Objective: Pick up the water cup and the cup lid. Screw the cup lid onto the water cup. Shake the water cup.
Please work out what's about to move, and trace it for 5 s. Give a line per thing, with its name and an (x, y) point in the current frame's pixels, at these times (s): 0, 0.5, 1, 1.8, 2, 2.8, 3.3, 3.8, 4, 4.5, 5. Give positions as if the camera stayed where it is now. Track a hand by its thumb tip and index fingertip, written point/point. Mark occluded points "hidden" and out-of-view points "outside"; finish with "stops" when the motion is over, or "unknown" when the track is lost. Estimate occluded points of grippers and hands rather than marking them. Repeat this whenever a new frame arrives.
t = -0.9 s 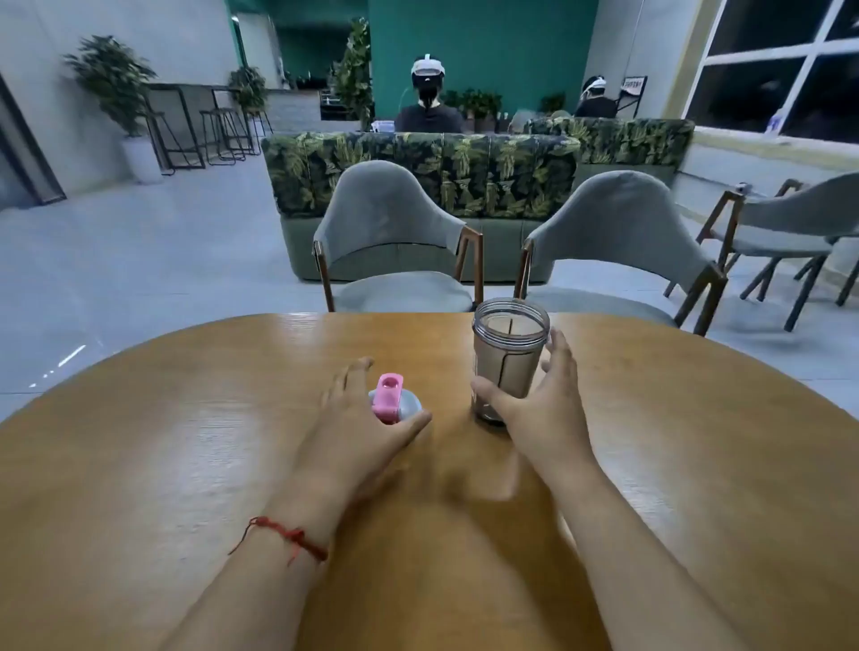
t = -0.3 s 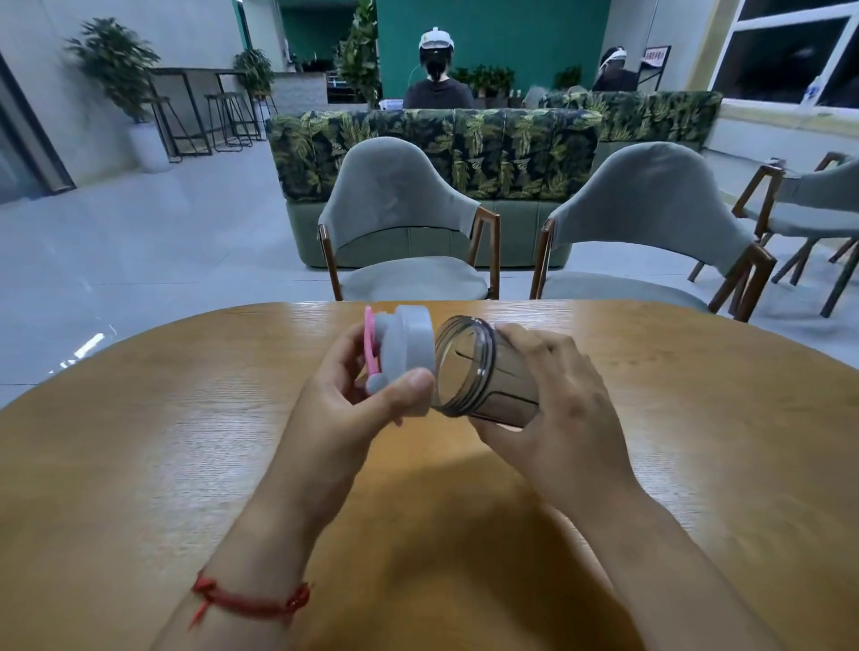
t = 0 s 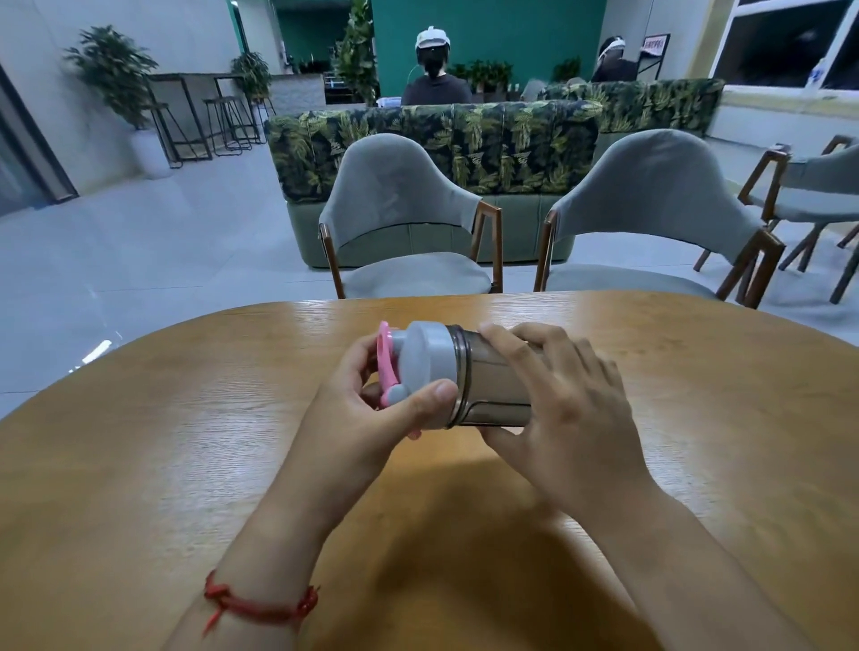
translucent gray shaker cup: (503, 378) (478, 422) (446, 391) (432, 373) (440, 388) (444, 394) (422, 375) (436, 394) (423, 381) (439, 397) (464, 402)
gray cup lid with pink flip cap: (420, 372) (401, 387) (344, 363) (313, 357) (330, 364) (340, 361) (310, 360) (331, 364) (318, 364) (344, 365) (371, 368)
left hand: (445, 391)/(413, 338) (418, 430)/(408, 355) (382, 365)/(381, 335) (338, 352)/(348, 324) (355, 371)/(365, 335) (363, 376)/(359, 329) (344, 351)/(343, 331) (359, 364)/(358, 328) (351, 351)/(351, 336) (370, 367)/(363, 328) (398, 386)/(378, 327)
right hand: (489, 419)/(499, 323) (440, 478)/(463, 355) (452, 463)/(470, 342) (474, 421)/(490, 341) (510, 364)/(495, 388) (513, 357)/(468, 388) (481, 396)/(483, 351) (502, 362)/(473, 395) (478, 399)/(477, 364) (498, 366)/(470, 392) (524, 367)/(482, 418)

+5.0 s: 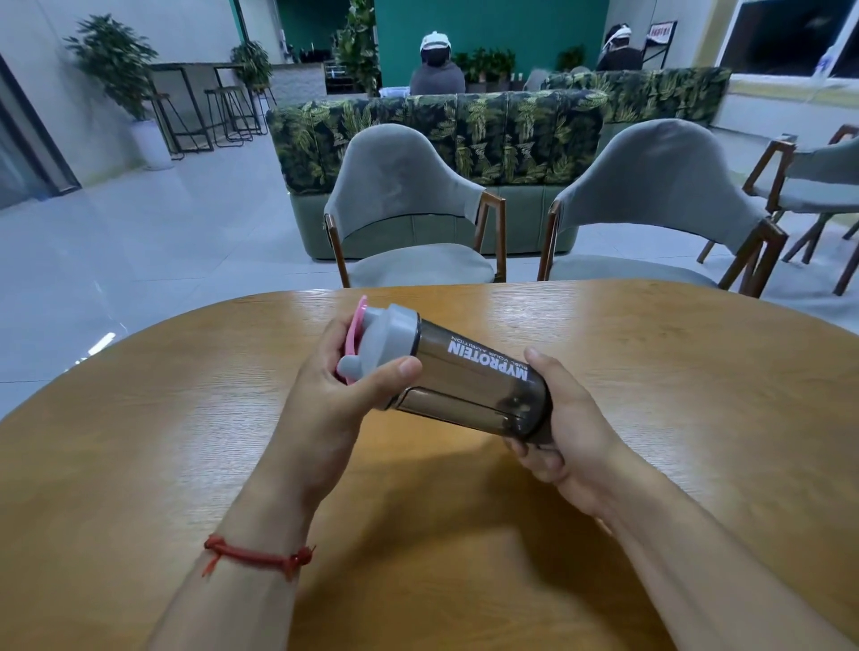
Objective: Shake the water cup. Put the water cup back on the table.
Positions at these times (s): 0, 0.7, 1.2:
translucent gray shaker cup: (472, 384) (316, 343) (212, 337)
gray cup lid with pink flip cap: (384, 350) (303, 257) (192, 276)
left hand: (410, 366)/(389, 312) (336, 344)/(304, 291) (221, 361)/(200, 321)
right hand: (530, 350)/(488, 400) (313, 375)/(341, 298) (213, 373)/(238, 319)

